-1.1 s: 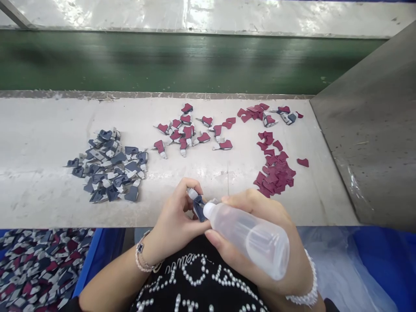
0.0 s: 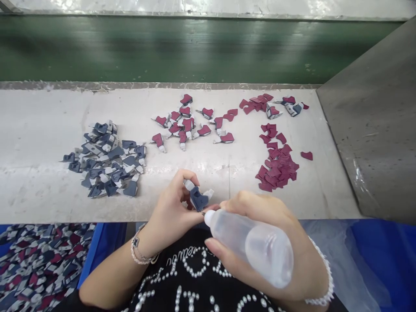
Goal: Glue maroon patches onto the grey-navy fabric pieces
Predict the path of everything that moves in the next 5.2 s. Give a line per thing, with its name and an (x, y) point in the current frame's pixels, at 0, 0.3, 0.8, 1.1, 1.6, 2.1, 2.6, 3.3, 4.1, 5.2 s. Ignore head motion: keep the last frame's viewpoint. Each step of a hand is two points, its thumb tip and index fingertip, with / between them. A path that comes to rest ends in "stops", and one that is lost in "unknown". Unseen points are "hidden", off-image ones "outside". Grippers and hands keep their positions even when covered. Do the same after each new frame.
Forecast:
clear plastic glue bottle: (251, 244) (262, 231) (264, 234) (271, 242) (269, 239) (250, 202) (239, 179) (215, 161) (216, 164) (216, 164)
grey-navy fabric piece: (198, 198) (198, 196) (200, 199) (200, 200) (200, 200) (199, 197) (182, 202) (185, 188) (208, 187) hidden
left hand: (210, 210)/(197, 187) (210, 207)/(195, 187) (212, 206)/(196, 188) (214, 209)/(197, 189) (215, 210)/(199, 191) (218, 215)/(197, 186) (203, 216)/(180, 190) (193, 193)/(185, 185) (215, 192)/(207, 185) unknown
right hand: (208, 239)/(221, 227) (218, 228)/(232, 219) (219, 228)/(234, 221) (225, 229)/(242, 223) (220, 227)/(246, 222) unknown

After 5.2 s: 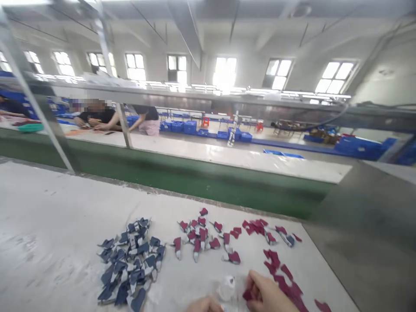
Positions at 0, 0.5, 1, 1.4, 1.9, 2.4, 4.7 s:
maroon patch: (248, 295) outside outside outside outside outside hidden

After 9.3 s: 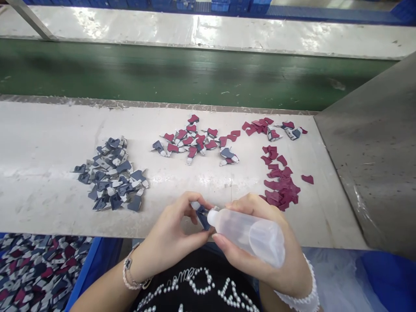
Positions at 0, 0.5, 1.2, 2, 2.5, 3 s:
clear plastic glue bottle: (248, 235) (245, 239) (248, 236) (263, 241) (257, 241) hidden
left hand: (211, 231)/(209, 208) (209, 232)/(208, 209) (211, 231)/(209, 208) (208, 228)/(206, 208) (210, 233)/(209, 212) (209, 227)/(200, 206)
right hand: (215, 235)/(228, 224) (214, 236)/(231, 233) (215, 236)/(231, 232) (227, 239)/(242, 238) (222, 239)/(236, 232) unknown

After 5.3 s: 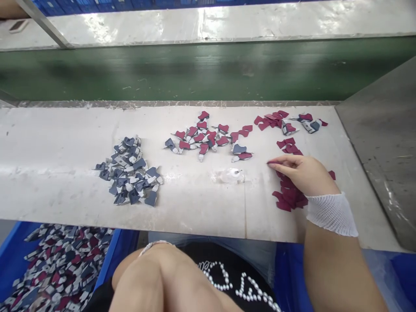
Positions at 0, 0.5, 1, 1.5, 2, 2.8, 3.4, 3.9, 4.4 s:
grey-navy fabric piece: hidden (185, 257) (222, 203) (225, 204) (229, 212) (231, 224) (232, 228) (234, 225) (229, 216)
maroon patch: hidden (273, 183) (229, 210) (229, 206) (232, 215) (234, 228) (236, 233) (234, 231) (228, 224)
right hand: (270, 165)/(269, 165) (277, 183)/(273, 171) (233, 209)/(236, 214) (235, 201)/(240, 205) (235, 203)/(234, 212) (243, 219)/(235, 222) (247, 224)/(245, 232) (242, 223)/(237, 227) (237, 221)/(228, 221)

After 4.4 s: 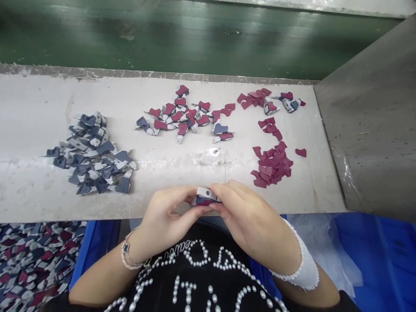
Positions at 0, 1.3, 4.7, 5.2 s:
grey-navy fabric piece: (206, 196) (196, 193) (202, 137) (202, 137)
maroon patch: (204, 204) (197, 199) (202, 136) (202, 136)
grey-navy fabric piece: hidden hidden (120, 163) (141, 166)
left hand: (206, 205)/(207, 198) (202, 206)/(204, 199) (121, 166)/(122, 154) (135, 159)/(132, 155)
right hand: (213, 200)/(204, 201) (226, 194)/(224, 183) (252, 172)/(253, 151) (215, 166)/(213, 141)

